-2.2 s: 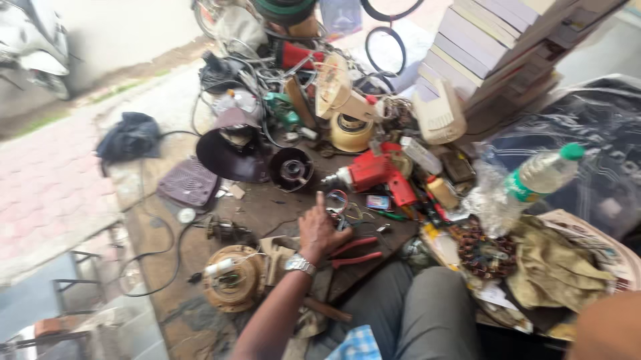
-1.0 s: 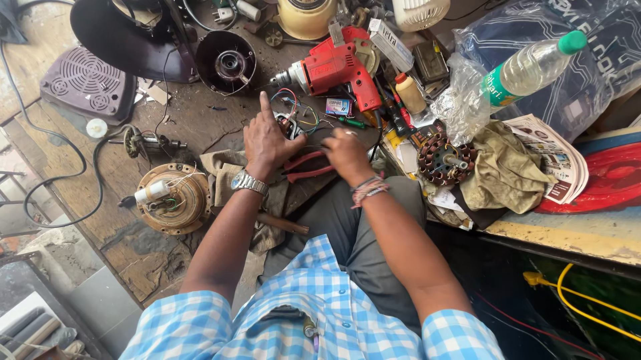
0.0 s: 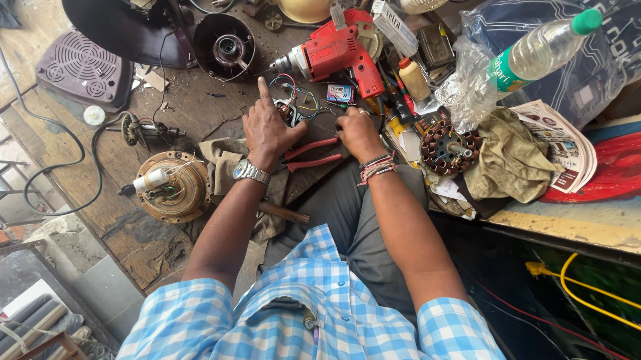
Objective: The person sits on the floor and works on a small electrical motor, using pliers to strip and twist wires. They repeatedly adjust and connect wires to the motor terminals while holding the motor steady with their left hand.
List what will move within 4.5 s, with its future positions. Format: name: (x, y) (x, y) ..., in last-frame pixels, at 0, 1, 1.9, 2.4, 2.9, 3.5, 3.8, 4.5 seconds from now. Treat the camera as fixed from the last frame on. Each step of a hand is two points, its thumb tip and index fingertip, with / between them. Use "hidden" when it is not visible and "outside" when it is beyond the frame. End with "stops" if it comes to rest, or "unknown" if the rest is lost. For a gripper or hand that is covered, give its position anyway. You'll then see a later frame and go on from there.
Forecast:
small electric motor with coloured wires: (286, 112) (298, 118) (292, 108) stops
left hand: (303, 124)/(254, 76) (312, 134)/(271, 85) (308, 125)/(268, 70) stops
right hand: (335, 133)/(335, 123) (340, 133)/(346, 127) (325, 125)/(328, 118) (320, 115)/(326, 108) (352, 126)/(354, 119) (348, 150)/(352, 119) (349, 148)/(351, 121) (328, 112)/(327, 104)

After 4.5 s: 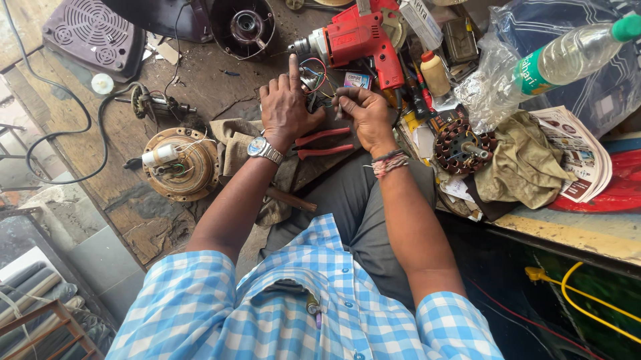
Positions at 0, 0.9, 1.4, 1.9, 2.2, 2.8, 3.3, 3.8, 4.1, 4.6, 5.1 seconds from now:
right hand: (341, 100)/(340, 92) (324, 100)/(324, 95) (330, 99)/(322, 95) (326, 101)/(320, 91) (330, 100)/(329, 88) (322, 101)/(324, 97) stops

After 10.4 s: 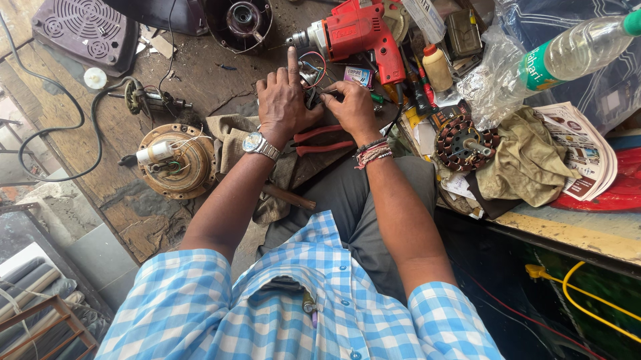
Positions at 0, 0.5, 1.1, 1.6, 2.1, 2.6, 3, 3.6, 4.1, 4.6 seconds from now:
right hand: (322, 97)/(327, 90) (335, 95)/(335, 85) (319, 98)/(320, 92) (324, 95)/(323, 90) (321, 100)/(320, 93) (325, 98)/(326, 92) stops

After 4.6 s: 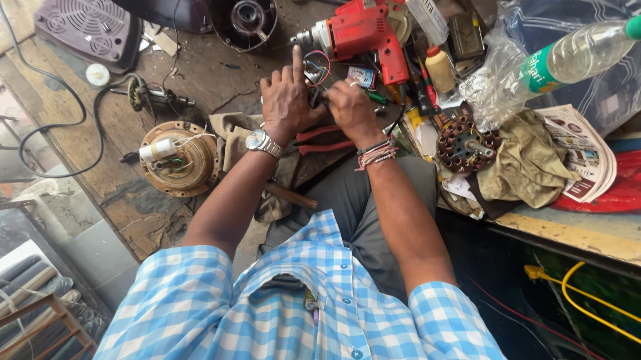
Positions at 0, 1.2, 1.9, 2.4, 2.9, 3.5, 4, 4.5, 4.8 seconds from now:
small electric motor with coloured wires: (311, 85) (301, 77) (296, 73) (295, 73) (298, 72) (295, 76) (298, 72) stops
left hand: (323, 109)/(290, 44) (313, 95)/(276, 31) (304, 88)/(270, 28) stops
right hand: (330, 100)/(325, 93) (331, 102)/(328, 95) (318, 94)/(320, 85) (313, 94)/(318, 79) (310, 80)/(310, 57) (305, 77)/(309, 78) (314, 84)/(316, 86) (308, 85)/(310, 89) (310, 97)/(318, 82)

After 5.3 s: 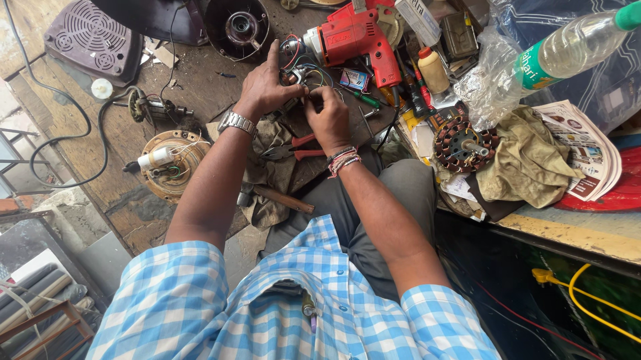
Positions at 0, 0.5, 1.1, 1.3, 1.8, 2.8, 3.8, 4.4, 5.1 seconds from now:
left hand: (306, 92)/(272, 37) (306, 93)/(274, 38) (307, 92)/(274, 38) (306, 93)/(272, 38) (306, 93)/(273, 38) (307, 83)/(272, 36) (307, 81)/(275, 36) (301, 73)/(273, 35) (301, 75)/(275, 36)

